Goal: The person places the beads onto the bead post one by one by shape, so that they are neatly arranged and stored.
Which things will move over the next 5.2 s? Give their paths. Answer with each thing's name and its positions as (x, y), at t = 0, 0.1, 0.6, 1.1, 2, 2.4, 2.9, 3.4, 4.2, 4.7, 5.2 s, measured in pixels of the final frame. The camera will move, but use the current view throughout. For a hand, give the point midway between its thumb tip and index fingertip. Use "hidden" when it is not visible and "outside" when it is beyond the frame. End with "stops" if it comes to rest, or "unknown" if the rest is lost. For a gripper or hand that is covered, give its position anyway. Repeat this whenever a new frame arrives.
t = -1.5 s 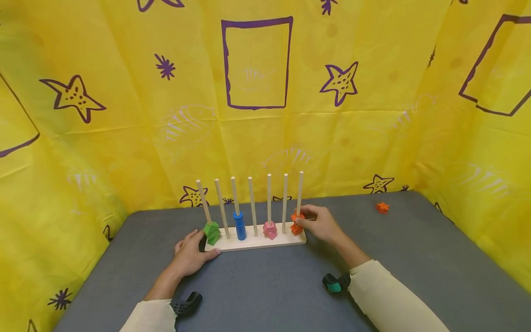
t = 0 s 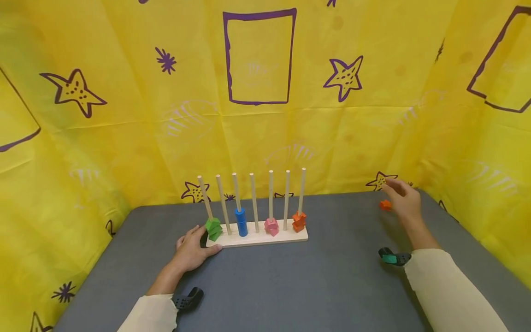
orange star bead: (385, 205) (385, 205) (384, 204) (383, 205) (385, 198) (377, 185) (358, 169) (330, 166) (304, 164) (304, 178) (303, 197)
right hand: (384, 183) (386, 186) (390, 192) (384, 201) (384, 195) (378, 183) (356, 169) (328, 166) (299, 164) (297, 178) (296, 195)

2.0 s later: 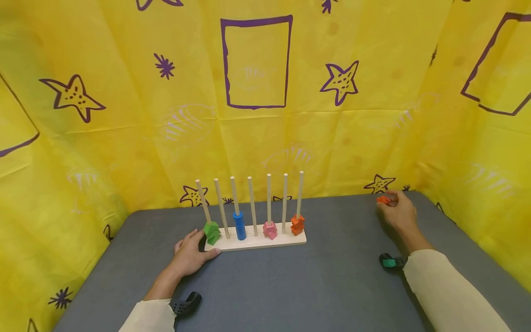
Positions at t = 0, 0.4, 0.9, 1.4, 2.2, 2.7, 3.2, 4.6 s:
orange star bead: (382, 200) (374, 187) (355, 171) (327, 168) (302, 167) (301, 181) (301, 200) (298, 212)
right hand: (382, 197) (375, 185) (353, 172) (325, 168) (297, 167) (295, 180) (294, 198) (326, 185)

